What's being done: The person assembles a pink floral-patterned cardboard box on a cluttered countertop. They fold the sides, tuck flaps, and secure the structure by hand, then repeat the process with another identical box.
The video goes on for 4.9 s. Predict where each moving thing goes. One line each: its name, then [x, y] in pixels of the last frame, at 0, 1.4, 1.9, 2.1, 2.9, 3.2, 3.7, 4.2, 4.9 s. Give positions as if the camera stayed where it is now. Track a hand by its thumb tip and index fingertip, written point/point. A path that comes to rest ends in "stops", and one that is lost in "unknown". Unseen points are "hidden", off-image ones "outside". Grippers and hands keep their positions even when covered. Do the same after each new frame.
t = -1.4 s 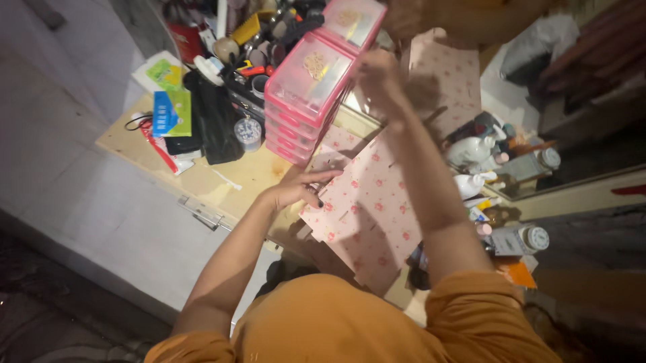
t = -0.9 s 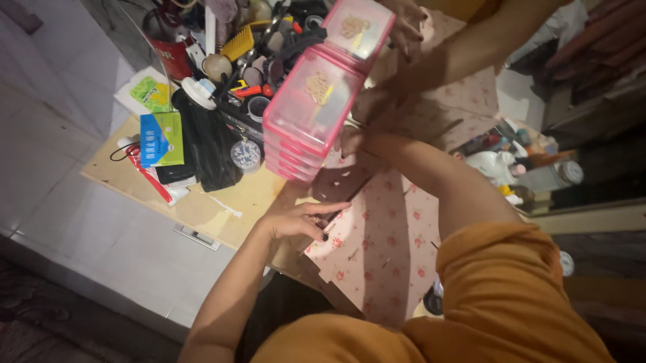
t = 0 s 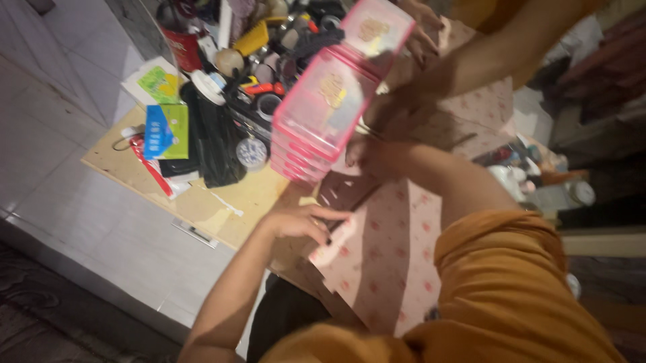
pink floral box with handle slot: [384, 254] [386, 244] [380, 252] [377, 249] [380, 239] [387, 237] [383, 241] [379, 249] [399, 243]
left hand: [323, 242]/[350, 217] [323, 239]/[347, 209] [321, 238]/[347, 212] [321, 236]/[344, 211] [324, 236]/[346, 207] [325, 232]/[345, 206] [323, 234]/[341, 206] [325, 235]/[343, 210] [326, 233]/[336, 216]
right hand: [334, 152]/[330, 151] [387, 178]/[382, 175] [364, 120]/[361, 118] [340, 106]/[337, 100] [419, 182]/[417, 183] [412, 193]/[412, 194] [404, 190]/[401, 191] [335, 103]/[333, 104] [350, 249]/[347, 247]

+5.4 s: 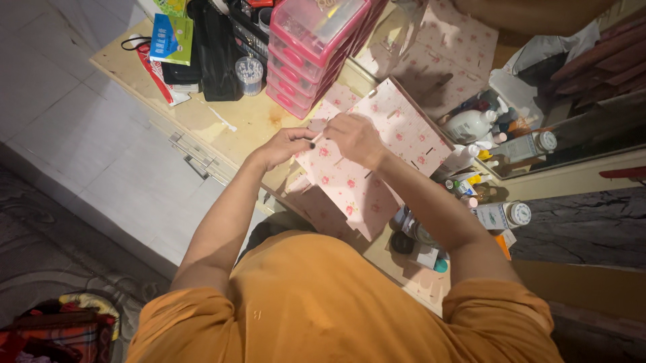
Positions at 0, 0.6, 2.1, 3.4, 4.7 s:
pink floral box with handle slot: [373, 159] [360, 177] [372, 162] [364, 164] [376, 144]
left hand: [310, 149]/[320, 140] [309, 147]/[321, 138] [311, 153]/[323, 133] [318, 162]/[320, 131] [336, 148]/[327, 116]
right hand: [332, 138]/[327, 136] [338, 27]/[333, 22] [328, 161]/[325, 159] [386, 139]/[388, 133] [434, 165]/[448, 148]

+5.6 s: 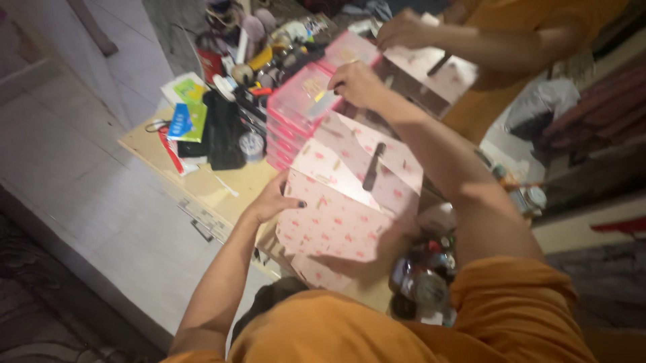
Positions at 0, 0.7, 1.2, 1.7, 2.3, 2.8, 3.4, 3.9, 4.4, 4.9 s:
left hand: [303, 206]/[303, 169] [305, 204]/[306, 166] [313, 203]/[313, 173] [314, 200]/[312, 171] [307, 202]/[306, 172] [312, 203]/[302, 163] [315, 195]/[317, 162] [316, 195]/[315, 163] [316, 195]/[315, 166] [320, 194]/[318, 168]
right hand: [337, 92]/[331, 87] [336, 93]/[333, 91] [342, 174]/[343, 172] [357, 176]/[352, 177] [320, 91]/[316, 89] [335, 73]/[329, 72] [405, 188]/[402, 183] [409, 190]/[411, 187] [425, 200]/[420, 197] [439, 204]/[430, 195]

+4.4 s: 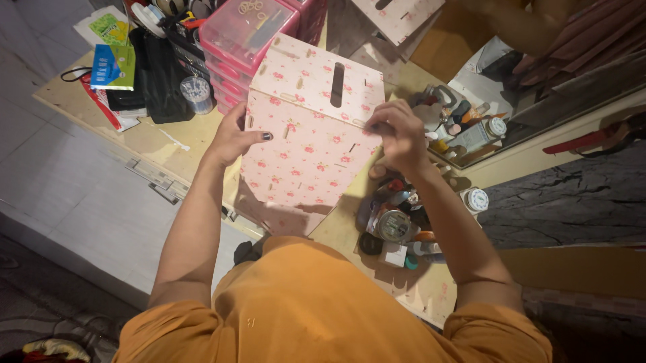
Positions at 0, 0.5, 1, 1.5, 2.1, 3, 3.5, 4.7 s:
pink floral box with handle slot: [308, 129] [309, 128] [327, 148] [314, 149] [295, 153] [337, 135] [358, 135] [318, 153]
pink floral panel with tabs: [288, 221] [288, 221] [288, 221] [288, 221] [288, 221] [288, 221] [285, 205] [170, 202]
left hand: [267, 137]/[262, 106] [271, 136]/[265, 108] [281, 111]/[285, 114] [244, 138]/[268, 148] [207, 131]/[220, 123] [231, 139]/[224, 149] [262, 208]/[238, 179] [113, 186]/[106, 181]
right hand: [377, 127]/[372, 124] [394, 130]/[384, 121] [374, 147]/[375, 130] [358, 130]/[359, 115] [369, 105]/[369, 105] [410, 122]/[406, 119] [440, 134]/[440, 136] [393, 137]/[392, 134]

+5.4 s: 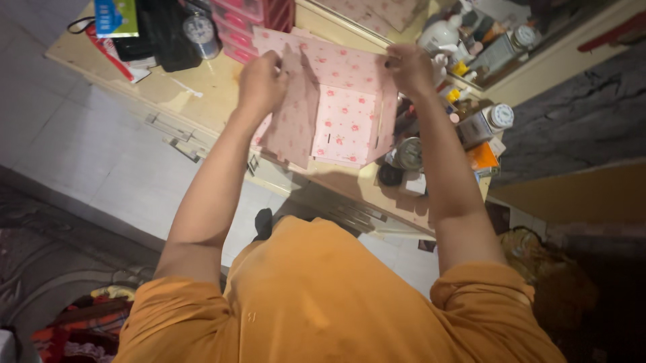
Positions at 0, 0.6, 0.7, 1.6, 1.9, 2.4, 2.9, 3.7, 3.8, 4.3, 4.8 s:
pink floral panel with tabs: [291, 109] [322, 96] [323, 95] [307, 104] [306, 107] [291, 73] [291, 103] [274, 125] [270, 131] [272, 128] [280, 108]
left hand: [283, 74]/[279, 67] [324, 62]/[318, 58] [323, 61]/[318, 56] [308, 60]/[302, 54] [307, 62]/[302, 60] [237, 85]/[240, 79] [246, 65]/[247, 62] [233, 109]/[234, 108] [232, 109]/[233, 107] [239, 73]/[242, 79] [237, 111]/[239, 103]
right hand: [392, 62]/[390, 50] [388, 74]/[397, 41] [389, 75]/[398, 40] [340, 79]/[335, 43] [326, 56]/[321, 37] [338, 39]/[334, 40] [333, 92]/[334, 90] [313, 112]/[319, 110] [310, 110]/[317, 103] [302, 128]/[303, 118] [301, 138]/[304, 127]

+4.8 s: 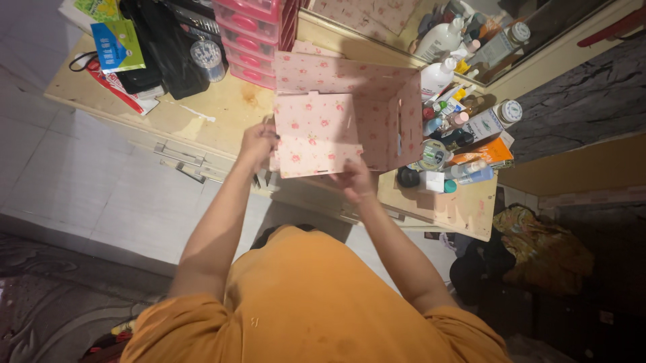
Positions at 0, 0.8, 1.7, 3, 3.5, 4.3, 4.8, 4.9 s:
pink floral box with handle slot: [358, 101] [358, 101] [352, 113] [360, 144] stops
pink floral panel with tabs: [317, 134] [317, 130] outside [365, 54] [360, 55] [370, 56] [347, 60] [348, 63]
small pink floral panel: [311, 48] [311, 48] [311, 48] [311, 48] [309, 50] [307, 42] [259, 50] [255, 52]
left hand: [278, 143]/[279, 133] [275, 129]/[278, 121] [294, 72]/[277, 44] [314, 81]/[318, 72] [296, 87]/[286, 81] [273, 64]/[271, 57] [220, 79]/[216, 78] [215, 83]/[207, 82]
right hand: [346, 165]/[345, 152] [351, 162]/[351, 151] [473, 16]/[470, 5] [389, 37]/[382, 25] [391, 45]/[382, 30] [400, 40]/[392, 28] [373, 45]/[365, 34] [372, 50]/[365, 39]

